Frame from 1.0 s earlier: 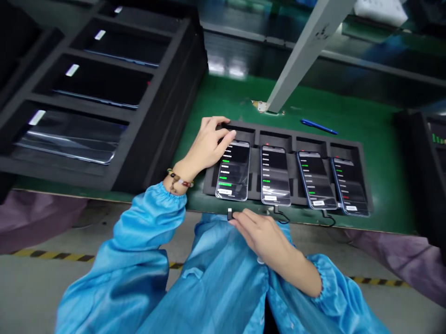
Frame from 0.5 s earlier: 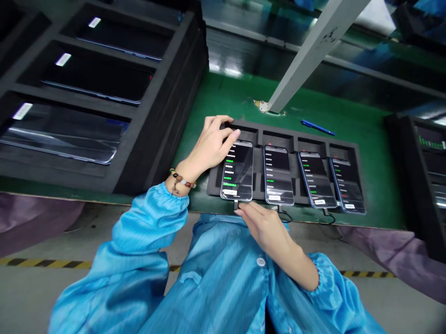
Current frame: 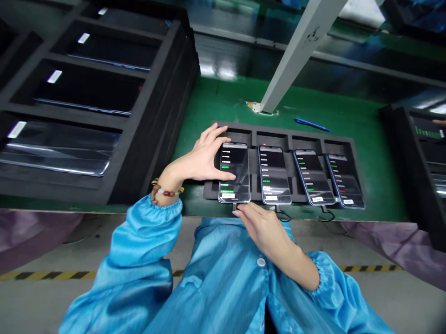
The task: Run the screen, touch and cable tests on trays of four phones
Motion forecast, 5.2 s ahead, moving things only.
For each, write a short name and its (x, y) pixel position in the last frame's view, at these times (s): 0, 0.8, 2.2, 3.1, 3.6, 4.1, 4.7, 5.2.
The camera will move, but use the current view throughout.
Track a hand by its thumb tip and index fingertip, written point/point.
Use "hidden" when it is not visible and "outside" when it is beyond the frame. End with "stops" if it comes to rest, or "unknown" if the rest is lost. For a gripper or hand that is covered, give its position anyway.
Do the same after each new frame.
short black USB adapter cable: (235, 208) (235, 208) (244, 213) stops
pair of black USB cables: (303, 215) (303, 215) (280, 214) (403, 97) (289, 106) stops
left hand: (233, 178)/(232, 143) (227, 151)/(229, 143) (226, 144)/(229, 143) (225, 143)/(229, 142) (234, 149)/(238, 140) (278, 178)/(279, 172) (217, 172)/(222, 165) (228, 191)/(238, 186)
right hand: (236, 213)/(235, 214) (235, 213)/(235, 210) (271, 208)/(276, 213) (407, 100)/(391, 105) (325, 128)/(318, 112) (347, 187)/(331, 169) (391, 174)/(367, 165) (407, 176)/(371, 168)

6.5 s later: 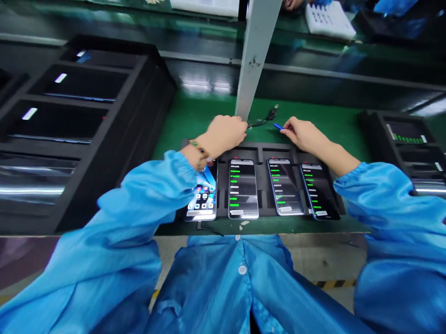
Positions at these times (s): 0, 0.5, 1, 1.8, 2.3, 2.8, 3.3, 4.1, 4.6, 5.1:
blue pen: (280, 128) (340, 138) (266, 197) (332, 206) (270, 242) (275, 236) (264, 244) (242, 235) stops
blue pen cap: hidden hidden (255, 197) (157, 212) (184, 223) (177, 206) (184, 194) (169, 181) stops
pair of black USB cables: (261, 121) (256, 124) (232, 133) stops
left hand: (241, 135)/(239, 132) (241, 130)/(238, 131) (204, 180)/(210, 177) (155, 215)/(162, 212) (181, 223)/(193, 215) (178, 207)/(190, 198) (183, 198)/(195, 189) (169, 185)/(182, 181) (169, 186)/(183, 181) (171, 185)/(181, 185)
right hand: (278, 131)/(282, 131) (337, 143)/(333, 142) (281, 204)/(263, 196) (334, 226)/(308, 214) (257, 237)/(254, 229) (274, 237)/(254, 220) (240, 226)/(241, 221) (205, 211)/(218, 228) (202, 211)/(215, 226) (202, 212)/(215, 226)

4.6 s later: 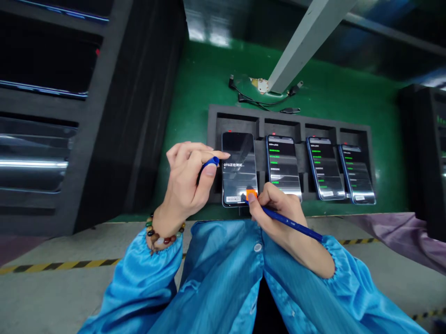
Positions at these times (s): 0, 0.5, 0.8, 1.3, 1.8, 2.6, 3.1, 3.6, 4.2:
blue pen: (289, 222) (290, 221) (316, 219) (310, 219) (335, 177) (276, 99) stops
blue pen cap: (212, 162) (211, 162) (221, 178) (265, 212) (310, 152) hidden hidden hidden hidden
short black USB adapter cable: (243, 214) (243, 214) (243, 214) (243, 214) (243, 214) (241, 214) (259, 230) (320, 249) (282, 101)
left hand: (213, 167)/(224, 161) (212, 165)/(222, 165) (226, 181)/(229, 176) (263, 214)/(267, 207) (260, 188)/(266, 167) (243, 210)/(240, 210) (245, 198)/(241, 215) (297, 146)/(308, 144) (227, 129)/(204, 115)
right hand: (248, 196)/(266, 214) (248, 198)/(264, 212) (266, 197)/(285, 213) (280, 209)/(301, 222) (307, 169)/(314, 169) (399, 142)/(398, 128) (399, 163)/(385, 161) (397, 163)/(380, 163) (388, 177)/(377, 166)

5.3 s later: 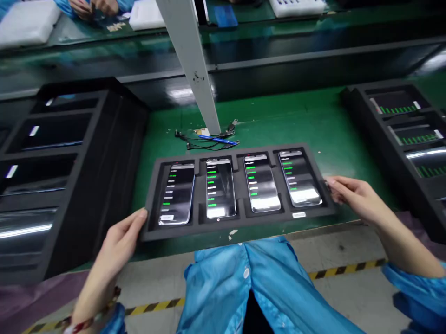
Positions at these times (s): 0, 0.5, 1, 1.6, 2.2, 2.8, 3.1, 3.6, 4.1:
left hand: (149, 209)/(147, 215) (197, 208)/(201, 196) (164, 197)/(170, 193) (202, 199)/(210, 188) (196, 198)/(205, 188) (185, 201)/(195, 192) (170, 196)/(177, 187) (164, 194)/(178, 183) (151, 202)/(164, 193)
right hand: (327, 177)/(323, 182) (286, 196)/(276, 183) (322, 181)/(303, 178) (313, 179)/(297, 171) (316, 184)/(301, 174) (275, 188)/(261, 176) (277, 188)/(261, 174) (236, 198)/(220, 189) (236, 197)/(219, 189)

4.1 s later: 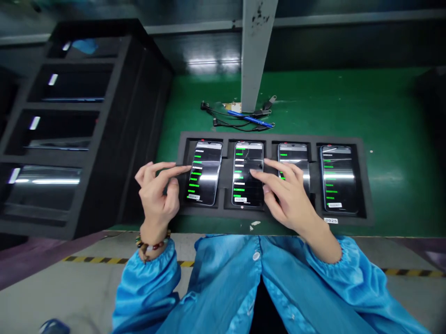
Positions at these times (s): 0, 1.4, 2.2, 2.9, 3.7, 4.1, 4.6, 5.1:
left hand: (175, 178)/(188, 169) (197, 176)/(196, 157) (243, 163)/(241, 145) (243, 179)/(240, 160) (233, 201)/(237, 182) (231, 214)/(237, 200) (254, 220)/(261, 203) (237, 210)/(246, 195)
right hand: (267, 188)/(250, 175) (314, 192)/(306, 173) (296, 162)/(282, 143) (291, 171)/(274, 154) (296, 206)/(278, 187) (299, 222)/(277, 207) (326, 222)/(309, 204) (325, 211)/(308, 193)

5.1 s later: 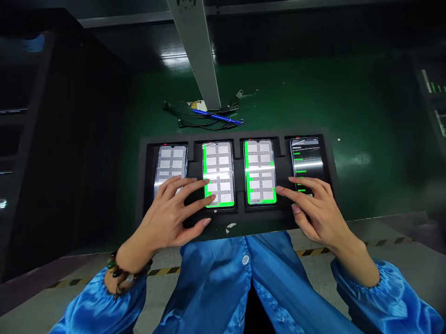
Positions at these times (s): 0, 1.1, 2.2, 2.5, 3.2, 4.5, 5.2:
left hand: (208, 216)/(218, 200) (227, 221)/(234, 203) (215, 160)/(226, 144) (200, 154)/(205, 150) (209, 164)/(218, 153) (211, 205)/(220, 197) (201, 200)/(210, 192)
right hand: (295, 206)/(277, 190) (293, 205)/(276, 187) (284, 156)/(267, 138) (265, 158)/(248, 142) (271, 163)/(254, 152) (275, 206)/(254, 194) (284, 199)/(264, 188)

